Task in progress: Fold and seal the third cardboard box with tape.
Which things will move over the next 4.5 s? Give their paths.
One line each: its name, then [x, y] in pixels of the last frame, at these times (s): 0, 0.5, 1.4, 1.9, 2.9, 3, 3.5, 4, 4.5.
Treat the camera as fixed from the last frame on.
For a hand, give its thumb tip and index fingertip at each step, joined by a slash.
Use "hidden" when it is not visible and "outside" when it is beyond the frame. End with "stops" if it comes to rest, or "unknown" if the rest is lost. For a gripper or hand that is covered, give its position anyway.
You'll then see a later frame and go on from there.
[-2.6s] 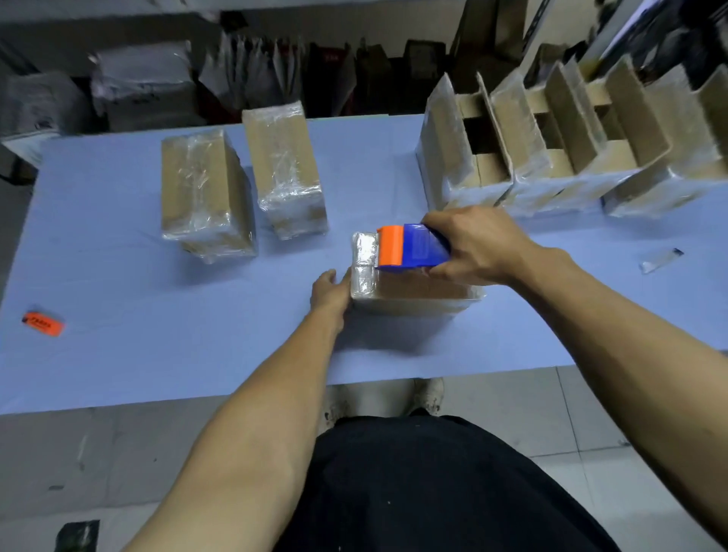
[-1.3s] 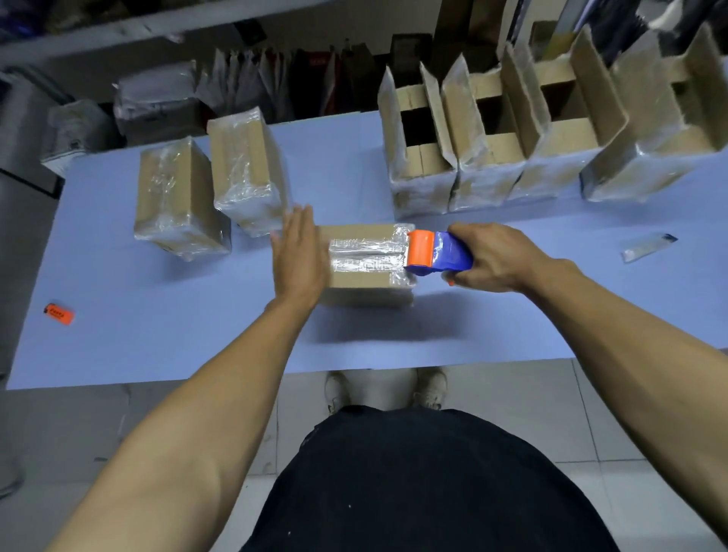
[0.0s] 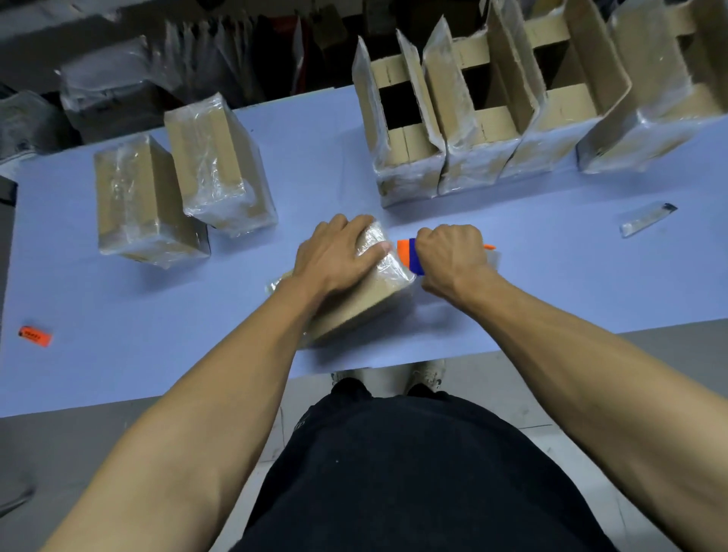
small cardboard box: [347, 291] [333, 319] [339, 309] [339, 309] [329, 303] [331, 303] [338, 302] [336, 303] [328, 308]
orange and blue tape dispenser: [419, 255] [375, 217] [340, 178] [360, 202] [396, 232] [397, 232] [426, 236] [399, 226] [393, 236]
left hand: [382, 244]/[369, 223] [336, 250]/[342, 231] [311, 158]/[320, 181] [281, 194]/[288, 214] [337, 218]/[335, 245] [343, 227]/[337, 244] [345, 230]/[338, 242] [348, 230]/[334, 232] [310, 241]/[299, 236]
right hand: [435, 265]/[428, 248] [400, 242]/[410, 226] [360, 210]/[368, 168] [386, 230]/[396, 201] [411, 260]/[422, 234] [412, 259]/[424, 233] [444, 258]/[452, 234] [426, 247]/[425, 221] [398, 245]/[398, 230]

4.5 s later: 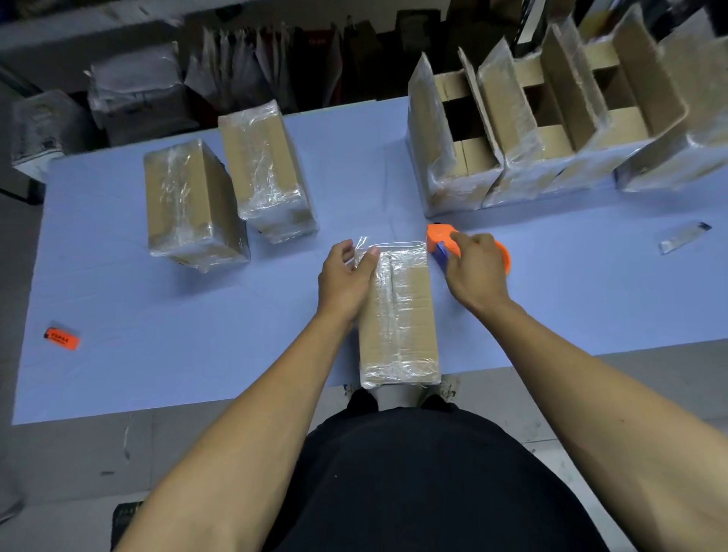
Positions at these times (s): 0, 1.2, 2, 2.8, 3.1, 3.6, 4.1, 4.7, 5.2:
small cardboard box: [397, 315] [366, 269] [365, 272] [362, 309] [367, 306] [378, 319] stops
orange and blue tape dispenser: [457, 246] [475, 263] [475, 263] [475, 263] [462, 255] [454, 220] [409, 187] [387, 223] [427, 251]
left hand: [372, 248]/[356, 244] [339, 210]/[315, 202] [314, 248]/[326, 271] [364, 260]/[343, 240] [371, 257]/[357, 224] [376, 267]/[355, 238] [373, 154]/[381, 178] [351, 203]/[360, 218] [328, 244]/[337, 252]
right hand: [457, 255]/[454, 241] [387, 202]/[399, 191] [406, 249]/[432, 236] [405, 244]/[398, 244] [441, 275]/[457, 251] [451, 238]/[472, 229] [407, 210]/[435, 181] [406, 243]/[421, 206] [442, 270]/[452, 241]

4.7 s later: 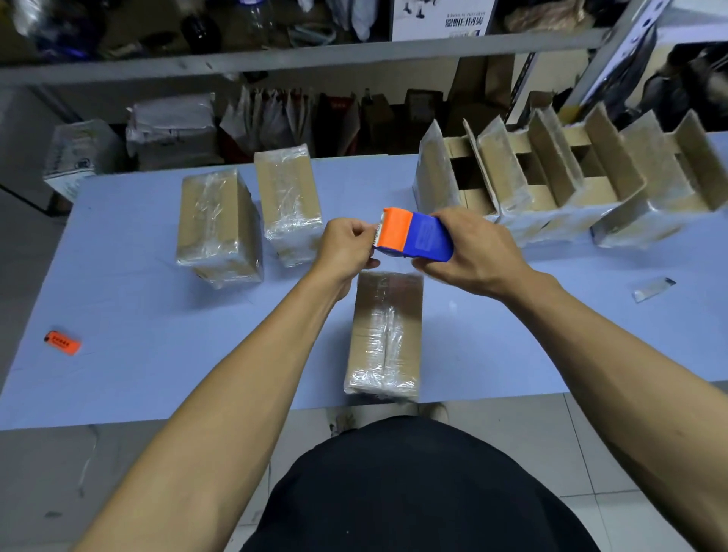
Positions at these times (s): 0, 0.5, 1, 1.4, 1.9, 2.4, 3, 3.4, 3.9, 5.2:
small cardboard box: [384, 335] [384, 335] [388, 330] [389, 329] [392, 328] [393, 327] [389, 330] [386, 246] [378, 247] [378, 256]
orange and blue tape dispenser: [413, 234] [440, 265] [435, 271] [450, 265] [464, 281] [456, 260] [459, 276] stops
left hand: [372, 227]/[379, 239] [343, 265]/[351, 273] [360, 249]/[369, 280] [381, 262]/[376, 286] [385, 262]/[380, 286] [388, 260]/[372, 268] [381, 265]/[380, 273] [365, 223]/[369, 223] [355, 233]/[335, 227] [370, 268]/[358, 249]
right hand: [419, 262]/[433, 232] [446, 292]/[457, 267] [439, 298]/[457, 279] [453, 295]/[465, 270] [477, 298]/[482, 279] [473, 286]/[479, 255] [409, 275]/[413, 288] [407, 227]/[405, 222] [402, 226]/[410, 211] [400, 266]/[396, 253]

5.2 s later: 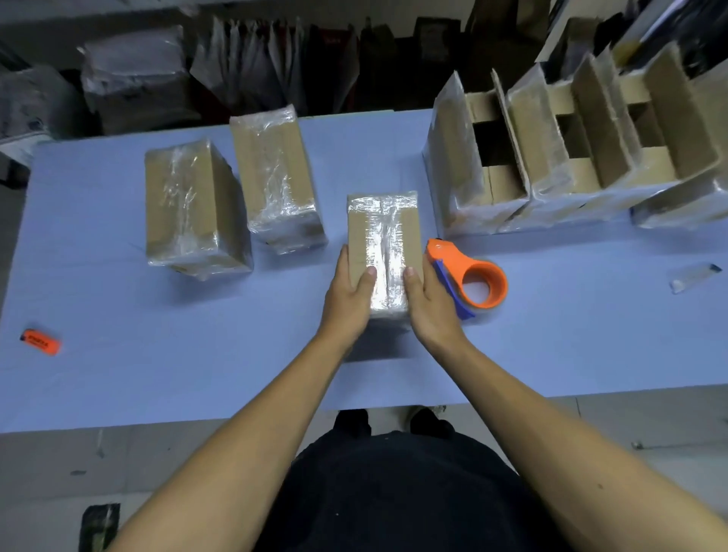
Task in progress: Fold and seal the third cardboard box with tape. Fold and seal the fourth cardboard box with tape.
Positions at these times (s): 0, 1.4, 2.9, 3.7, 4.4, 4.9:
small cardboard box: [383, 256] [368, 163] stops
small cardboard box: [477, 156] [477, 156] [482, 134] [416, 206] [485, 265] [466, 242]
left hand: [373, 269]/[359, 243] [461, 209]/[467, 154] [471, 162]/[461, 151] [385, 253]/[385, 222] [451, 292]/[469, 266] [428, 270]/[412, 235]
right hand: [409, 267]/[404, 251] [491, 239]/[488, 205] [502, 166]/[518, 143] [415, 266]/[438, 231] [524, 271]/[543, 257] [513, 250]/[546, 245]

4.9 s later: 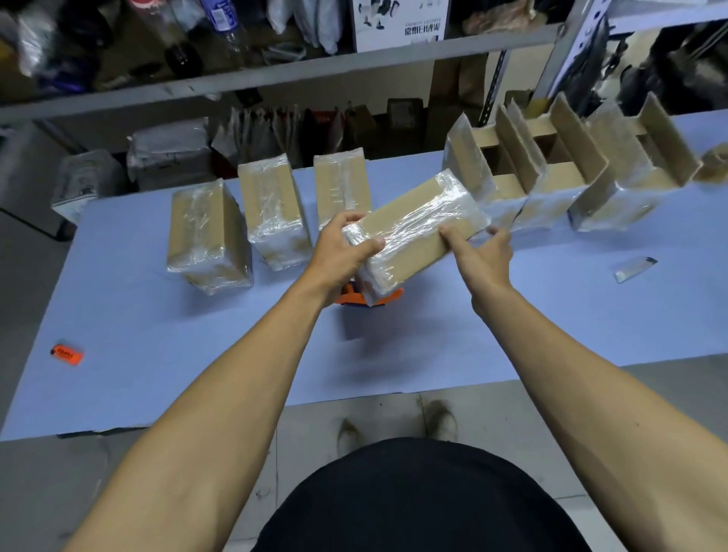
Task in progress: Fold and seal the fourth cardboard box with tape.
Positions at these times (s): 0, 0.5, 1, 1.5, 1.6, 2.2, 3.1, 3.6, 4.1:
small cardboard box: [416, 233] [375, 237] [362, 233] [337, 235] [336, 237] [335, 233] [352, 254] [385, 252] [375, 269]
orange and blue tape dispenser: [366, 296] [366, 296] [366, 296] [347, 302] [348, 304] [360, 326] [365, 335] [392, 329] [420, 323]
left hand: [380, 246]/[367, 221] [342, 230]/[310, 220] [323, 235]/[297, 231] [294, 246]/[270, 254] [294, 246]/[270, 254] [290, 247]/[295, 252] [312, 265]/[307, 269] [350, 260]/[333, 257] [340, 261]/[323, 259]
right hand: [443, 226]/[478, 229] [408, 210]/[432, 222] [432, 287]/[434, 261] [374, 294]/[373, 288] [377, 295]/[376, 290] [406, 303]/[398, 297] [374, 363]/[381, 334] [397, 351]/[365, 320] [431, 338]/[412, 306]

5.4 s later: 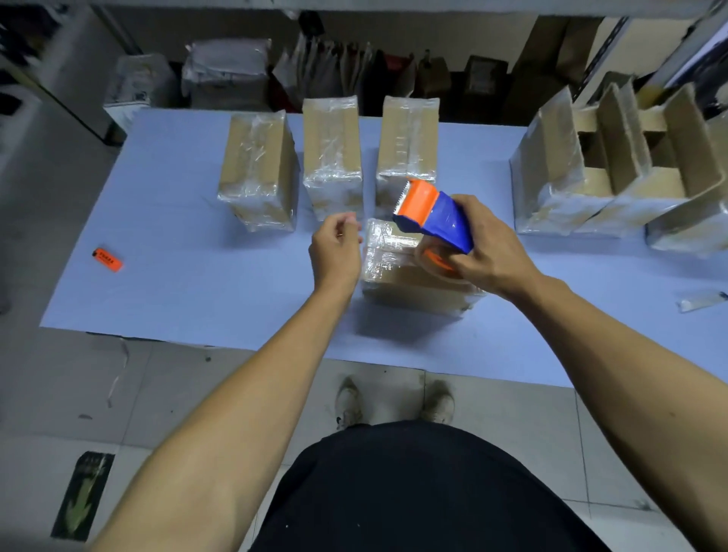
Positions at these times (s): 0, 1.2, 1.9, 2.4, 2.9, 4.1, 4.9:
orange and blue tape dispenser: [435, 222] [441, 230] [459, 236] [456, 239] [456, 240] [457, 249] [454, 239]
left hand: [348, 218]/[357, 221] [414, 234]/[422, 236] [427, 235]/[429, 218] [428, 220]/[433, 213] [418, 208]/[419, 217] [412, 241]/[403, 248] [394, 202]/[415, 218]
right hand: [438, 246]/[444, 209] [443, 254]/[449, 211] [468, 219]/[446, 222] [465, 219]/[443, 221] [460, 220]/[445, 222] [459, 228]/[445, 232] [460, 216]/[440, 221]

